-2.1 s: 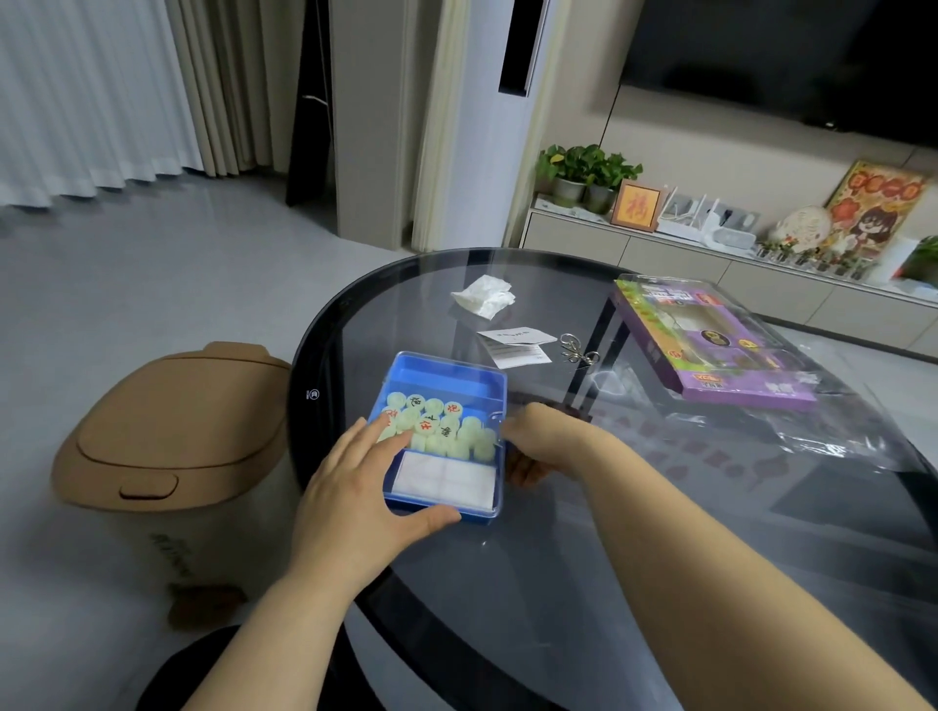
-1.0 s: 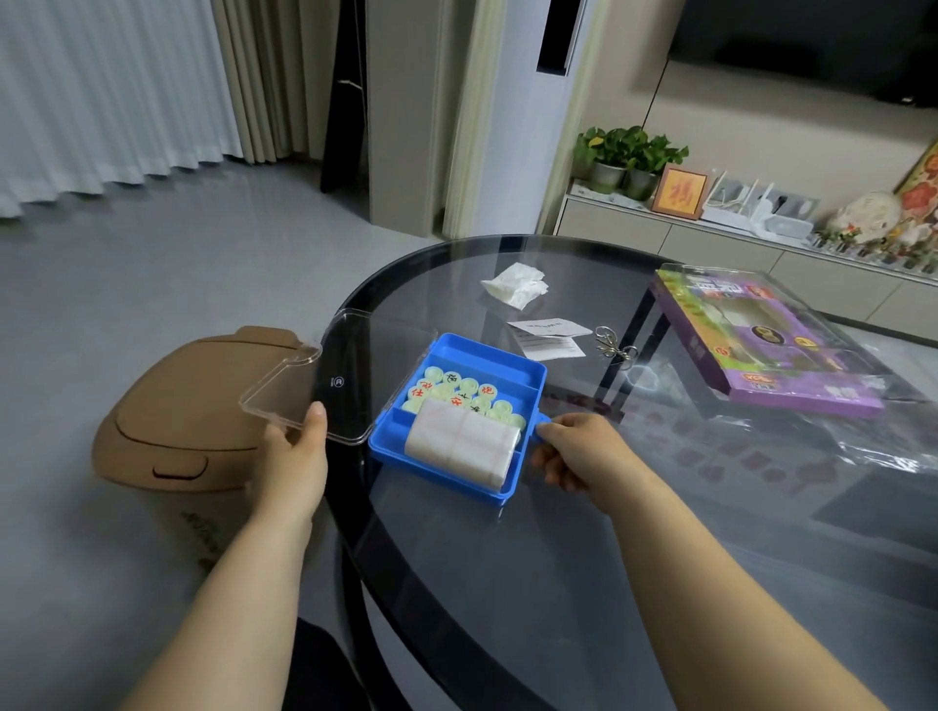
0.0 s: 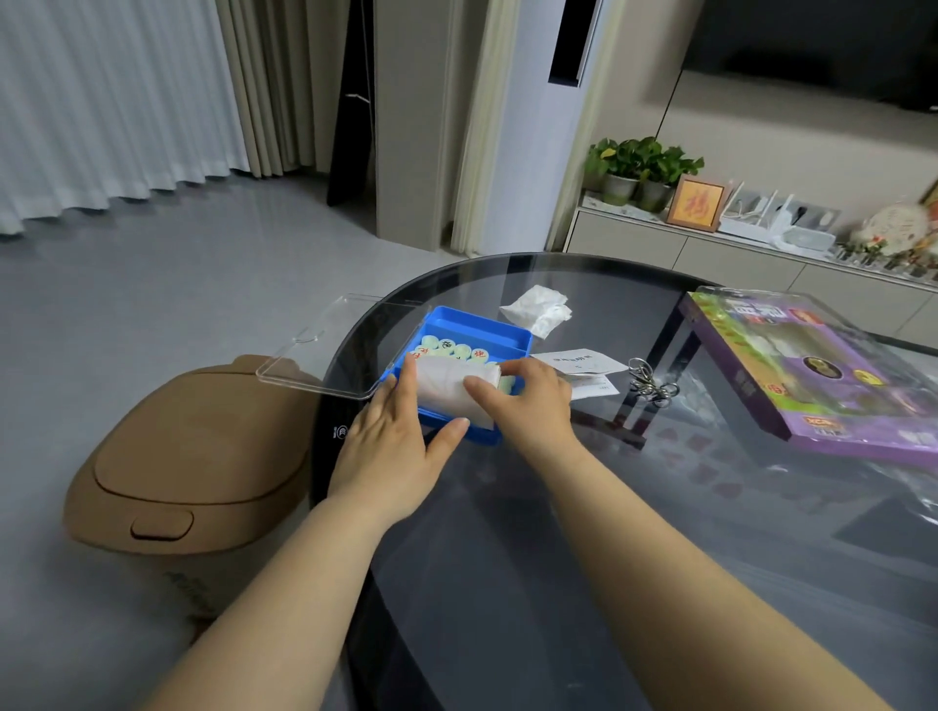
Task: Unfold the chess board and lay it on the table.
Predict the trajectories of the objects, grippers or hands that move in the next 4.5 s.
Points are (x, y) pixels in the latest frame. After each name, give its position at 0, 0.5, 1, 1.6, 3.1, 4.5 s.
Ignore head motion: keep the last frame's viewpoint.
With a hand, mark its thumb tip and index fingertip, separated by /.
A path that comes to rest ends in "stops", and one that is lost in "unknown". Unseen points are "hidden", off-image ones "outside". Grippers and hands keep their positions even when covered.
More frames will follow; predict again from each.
white chess board sheet with red grid: (456, 388) (583, 412) outside outside (834, 681) outside
left hand: (457, 411)/(401, 341) (415, 385)/(421, 366) (605, 489)/(628, 521) (591, 453)/(621, 468) (454, 393)/(472, 392) (761, 560)/(738, 552)
right hand: (471, 374)/(492, 364) (542, 376)/(548, 385) (726, 596)/(733, 522) (773, 514)/(783, 543) (736, 687)/outside (755, 576)/(776, 536)

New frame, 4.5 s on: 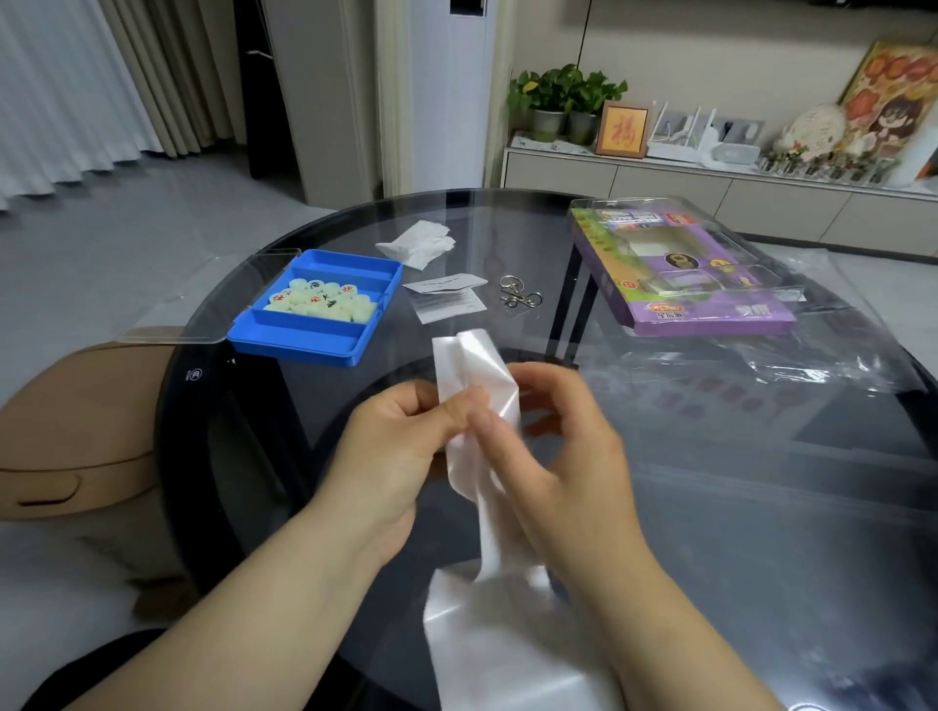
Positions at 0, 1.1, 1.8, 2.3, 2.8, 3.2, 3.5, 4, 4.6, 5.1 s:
white chess board sheet with red grid: (495, 542) (506, 499) (520, 554) (498, 535) (512, 517) (524, 524) (525, 537) (519, 534) (500, 495) (529, 482)
left hand: (490, 402)/(489, 404) (461, 398)/(442, 329) (477, 564)/(482, 427) (482, 508)/(515, 454) (521, 609)/(527, 491) (609, 469)/(559, 435) (611, 369)/(552, 386) (508, 358)/(507, 358) (341, 390)/(360, 379) (450, 542)/(435, 457)
right hand: (457, 408)/(487, 375) (563, 405)/(555, 413) (566, 595)/(525, 544) (539, 523)/(566, 444) (608, 437)/(630, 408) (585, 431)/(583, 462) (561, 426)/(608, 472) (593, 412)/(628, 465) (689, 443)/(688, 444) (465, 559)/(443, 605)

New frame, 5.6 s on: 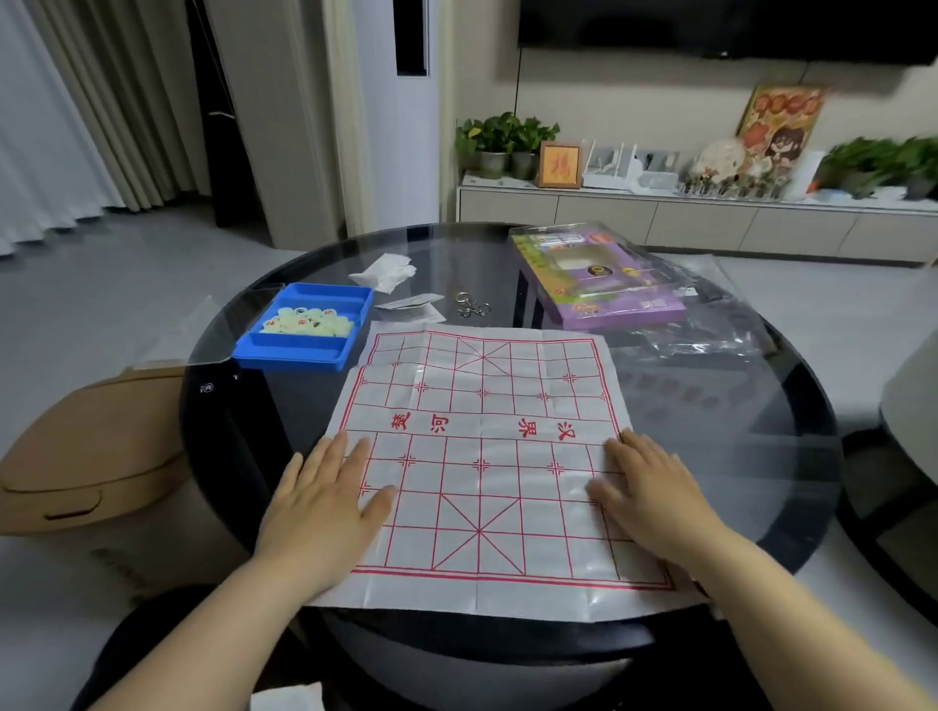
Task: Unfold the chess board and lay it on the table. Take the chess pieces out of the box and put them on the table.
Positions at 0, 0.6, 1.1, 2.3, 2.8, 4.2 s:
blue plastic box with clear hinged lid: (306, 325) (306, 325) (306, 325) (306, 325) (306, 325) (258, 376)
white chess board sheet with red grid: (482, 437) (513, 453) (501, 452) (499, 437) (498, 415) (498, 415)
left hand: (389, 470)/(361, 415) (459, 386)/(462, 356) (440, 370)/(420, 332) (419, 424)/(396, 383) (276, 368)/(266, 346) (120, 391)/(125, 382)
right hand: (584, 465)/(599, 432) (459, 399)/(458, 372) (561, 368)/(580, 343) (582, 431)/(600, 389) (553, 389)/(562, 343) (321, 341)/(307, 350)

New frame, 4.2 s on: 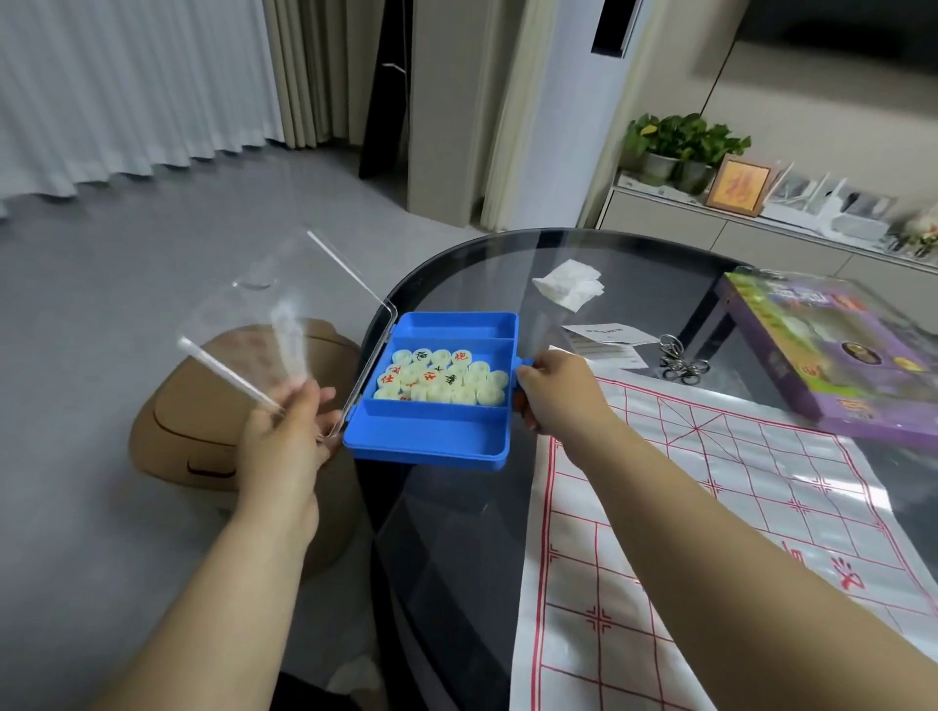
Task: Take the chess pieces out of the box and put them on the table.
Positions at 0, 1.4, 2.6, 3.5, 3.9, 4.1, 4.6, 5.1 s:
blue plastic box with clear hinged lid: (438, 388) (425, 414) (417, 407) (404, 402) (404, 402) (403, 402) (411, 407) (413, 410)
bunch of round pale chess pieces: hidden (428, 400) (501, 363) (518, 397) (512, 403) (502, 412) stops
left hand: (310, 380)/(317, 370) (299, 406)/(306, 370) (285, 404)/(289, 370) (272, 404)/(278, 368) (268, 407)/(275, 371) (270, 406)/(274, 371) (283, 405)/(284, 368) (283, 404)/(283, 366)
right hand: (524, 370)/(511, 380) (414, 411)/(396, 380) (496, 350)/(482, 343) (509, 382)/(499, 368) (504, 406)/(494, 380) (511, 388)/(502, 361) (368, 417)/(350, 391) (393, 395)/(373, 375)

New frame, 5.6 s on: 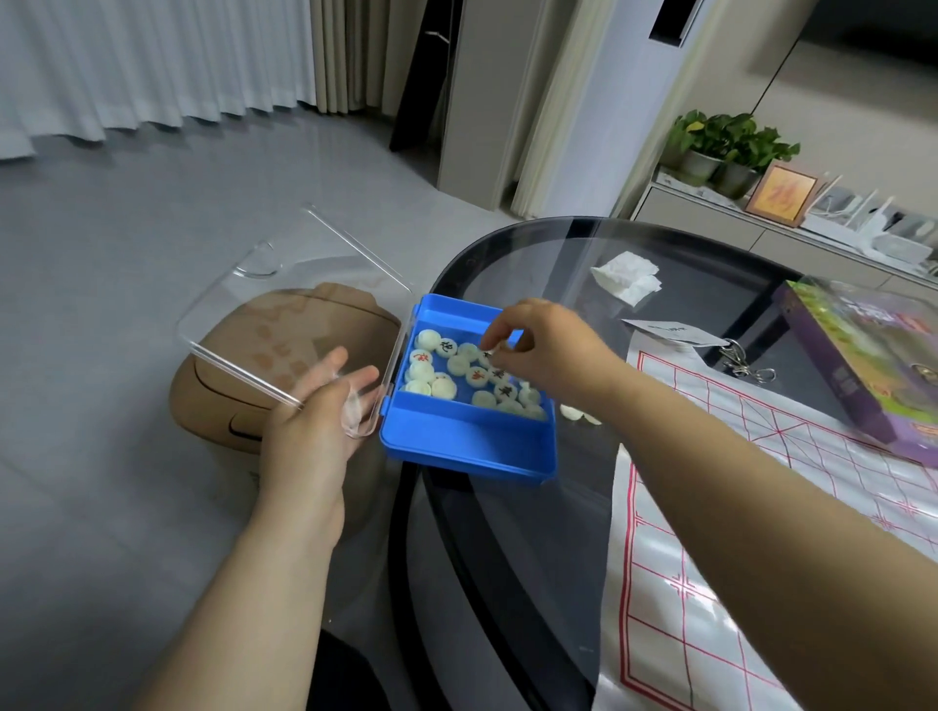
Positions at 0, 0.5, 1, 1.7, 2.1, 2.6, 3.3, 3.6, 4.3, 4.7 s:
bunch of round pale chess pieces: (498, 352) (575, 443) (582, 456) stops
bunch of round pale chess pieces: hidden hidden (469, 366) (469, 366) (473, 368) (472, 371) (594, 399) (601, 425) (596, 431) (596, 431)
right hand: (487, 344)/(474, 344) (558, 439)/(542, 418) (554, 385)/(535, 355) (483, 358)/(462, 347) (457, 394)/(448, 343) (469, 381)/(453, 356) (579, 413)/(560, 398) (584, 427)/(565, 394) (483, 376)/(483, 330) (466, 383)/(454, 345)

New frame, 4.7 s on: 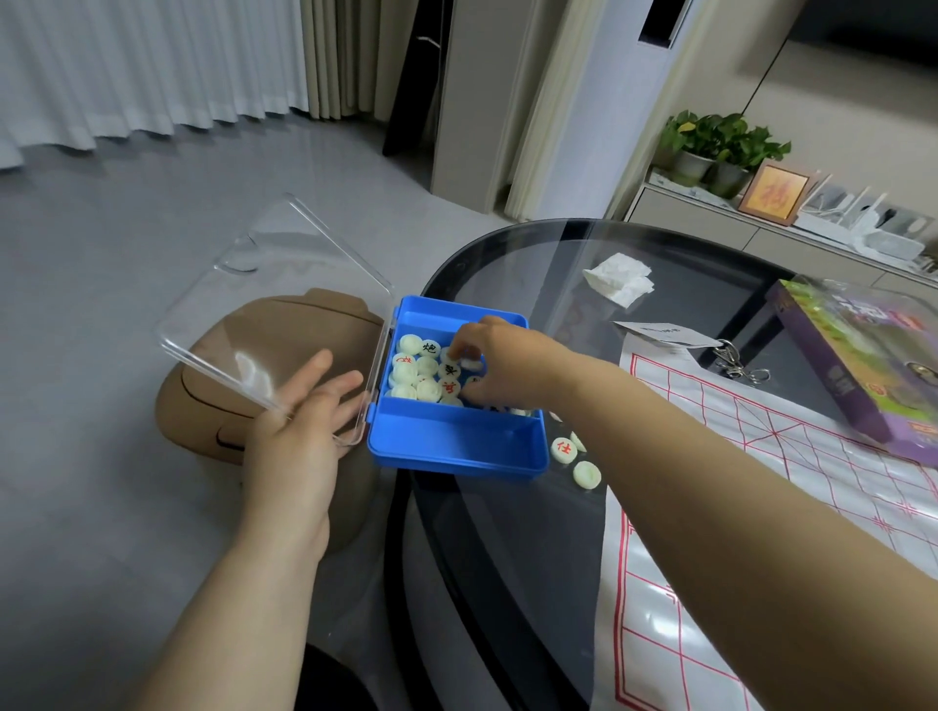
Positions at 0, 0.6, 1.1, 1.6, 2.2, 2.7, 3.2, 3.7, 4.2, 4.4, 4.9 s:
bunch of round pale chess pieces: (472, 369) (467, 370) (573, 377) (564, 395) stops
bunch of round pale chess pieces: hidden hidden hidden (422, 354) (422, 354) (425, 367) (451, 369) (556, 358) (557, 357) (547, 355) (559, 371)
left hand: (332, 375)/(334, 338) (328, 377)/(328, 340) (324, 373)/(321, 338) (316, 374)/(314, 338) (323, 376)/(321, 338) (325, 371)/(328, 338) (323, 374)/(328, 340) (316, 374)/(314, 335) stops
right hand: (456, 390)/(444, 351) (462, 390)/(452, 361) (562, 396)/(545, 375) (561, 373)/(546, 346) (461, 393)/(442, 348) (416, 386)/(396, 346) (445, 380)/(427, 361) (554, 355)/(541, 344) (549, 357)/(540, 326) (545, 356)/(530, 331) (506, 333)/(489, 310)

